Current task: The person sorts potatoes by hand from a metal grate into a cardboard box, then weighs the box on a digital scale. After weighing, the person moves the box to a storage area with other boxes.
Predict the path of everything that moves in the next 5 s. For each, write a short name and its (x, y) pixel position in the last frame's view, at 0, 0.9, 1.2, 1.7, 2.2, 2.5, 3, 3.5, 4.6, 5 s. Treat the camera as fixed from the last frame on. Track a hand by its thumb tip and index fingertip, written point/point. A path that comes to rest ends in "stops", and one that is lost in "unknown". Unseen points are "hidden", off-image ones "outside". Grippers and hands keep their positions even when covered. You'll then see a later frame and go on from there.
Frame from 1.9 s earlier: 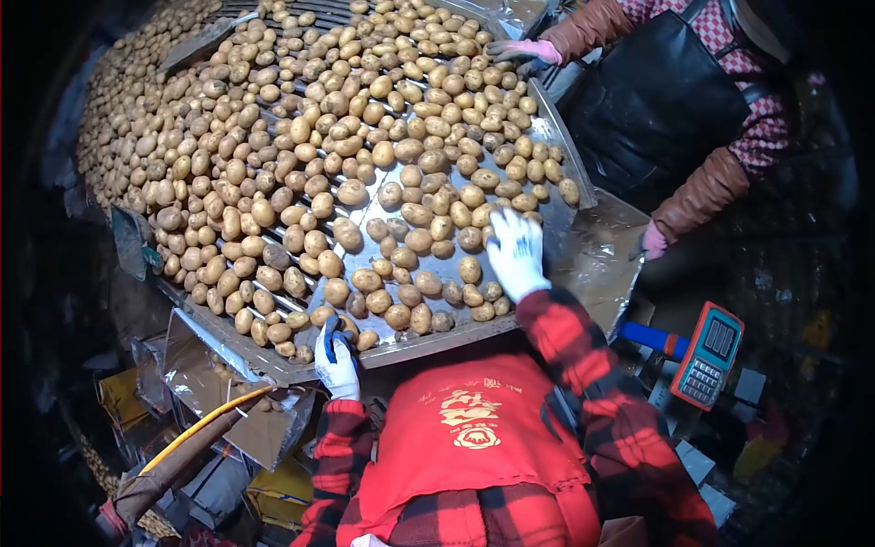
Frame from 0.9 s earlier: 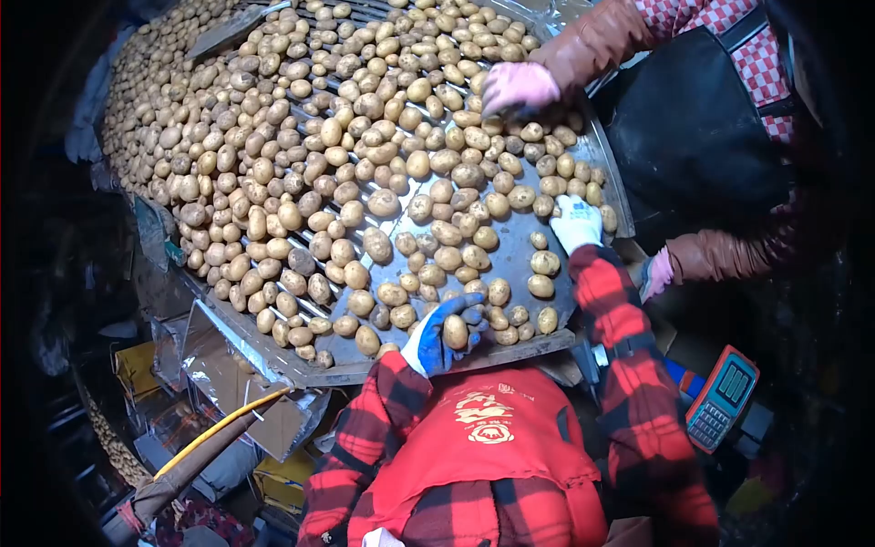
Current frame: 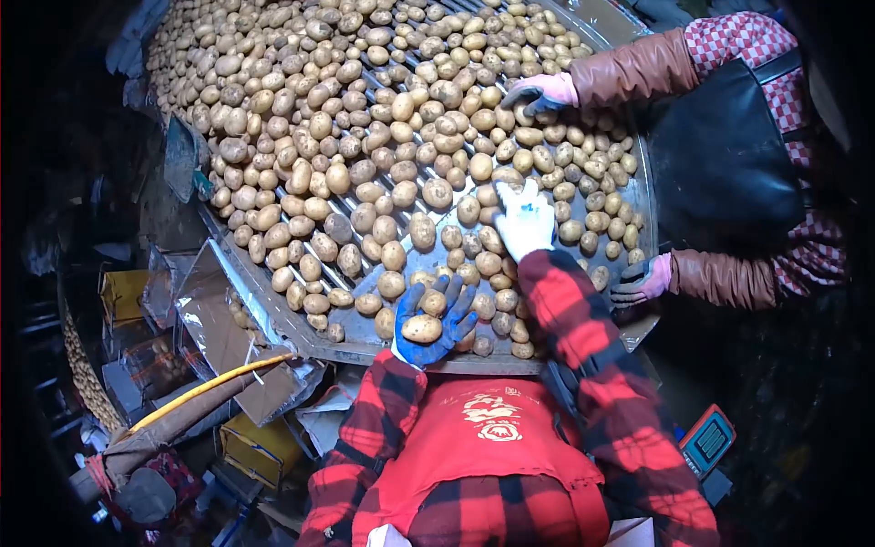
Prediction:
oval yellow potato: (422, 328) (416, 359) (346, 433) hidden hidden hidden hidden hidden hidden hidden
oval yellow potato: (432, 302) (435, 338) (353, 396) hidden hidden hidden hidden hidden hidden hidden
tan potato: (507, 179) (460, 342) (382, 417) hidden hidden hidden hidden hidden hidden hidden
dark gray-brown potato: (338, 228) (338, 228) (338, 228) (338, 228) (338, 228) (338, 228) (378, 346) (361, 381) hidden hidden
left hand: (431, 301)/(450, 278) (415, 320)/(447, 307) (351, 432)/(362, 400) (277, 365)/(275, 357) (304, 380)/(282, 373) (378, 367)/(376, 348) (347, 322)/(365, 313) (363, 381)/(366, 351) (406, 325)/(406, 304) (412, 321)/(410, 296)
right hand: (500, 215)/(504, 185) (442, 322)/(440, 281) (405, 360)/(391, 324) (333, 283)/(329, 256) (395, 339)/(369, 315) (360, 254)/(336, 233) (378, 319)/(357, 289) (366, 376)/(350, 347) (445, 335)/(440, 301) (547, 279)/(569, 252)

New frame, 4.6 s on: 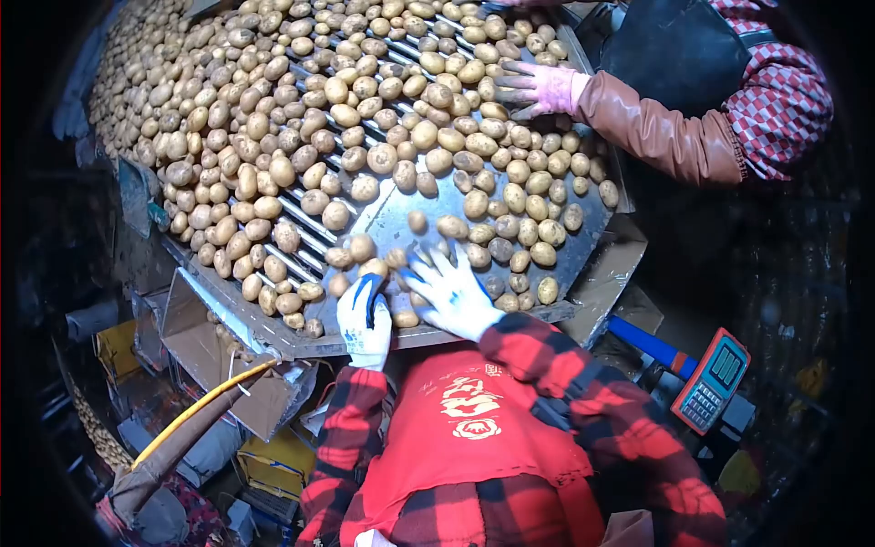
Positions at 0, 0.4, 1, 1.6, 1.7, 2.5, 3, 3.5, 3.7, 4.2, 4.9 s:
oblong tan potato: hidden hidden hidden hidden hidden hidden hidden hidden (404, 128) (343, 217) (401, 245)
left hand: (377, 304)/(372, 283) (384, 299)/(375, 274) (382, 300)/(376, 275) (381, 301)/(374, 276) (381, 301)/(374, 275) (449, 174)/(447, 140) (429, 239)/(425, 209) (411, 190)/(427, 184) (362, 149)/(393, 144) (320, 192)/(337, 189) (411, 236)/(422, 203)
right hand: (421, 306)/(407, 272) (517, 228)/(534, 195) (508, 301)/(504, 266) (455, 282)/(453, 244) (481, 305)/(477, 267) (478, 246)/(477, 206) (405, 190)/(391, 158) (468, 56)/(465, 50) (419, 122)/(411, 104) (421, 264)/(404, 224) (438, 142)/(441, 124)

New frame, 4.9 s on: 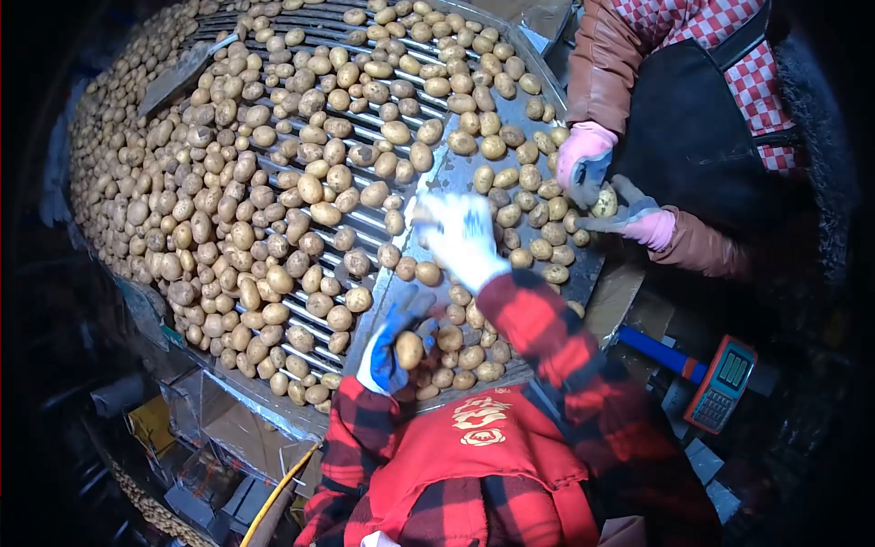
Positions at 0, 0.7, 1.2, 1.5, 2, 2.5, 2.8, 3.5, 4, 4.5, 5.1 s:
oblong tan potato: (409, 350) (392, 372) (388, 371) (402, 345) (421, 313) (421, 385) (370, 462) hidden hidden hidden hidden
oblong tan potato: hidden (395, 348) (389, 345) (406, 317) (423, 284) (423, 360) (368, 443) hidden hidden hidden hidden
round yellow potato: hidden hidden hidden hidden (453, 283) (413, 395) (392, 452) hidden hidden hidden hidden
small tan potato: hidden hidden hidden hidden hidden hidden hidden hidden hidden (501, 225) (416, 391)
left hand: (416, 342)/(420, 304) (375, 325)/(411, 329) (369, 321)/(404, 325) (379, 293)/(415, 295) (397, 255)/(425, 255) (426, 366)/(436, 346) (360, 455)/(374, 433) (294, 457)/(303, 446) (370, 438)/(392, 440) (435, 354)/(462, 346) (407, 363)/(425, 352)
right hand: (424, 237)/(423, 216) (465, 285)/(473, 248) (463, 202)/(473, 176) (511, 176)/(528, 159) (535, 144)/(531, 132) (431, 363)/(420, 320) (410, 432)/(378, 405) (416, 338)/(401, 306) (500, 275)/(491, 243) (495, 238)/(511, 220) (462, 252)/(457, 227)

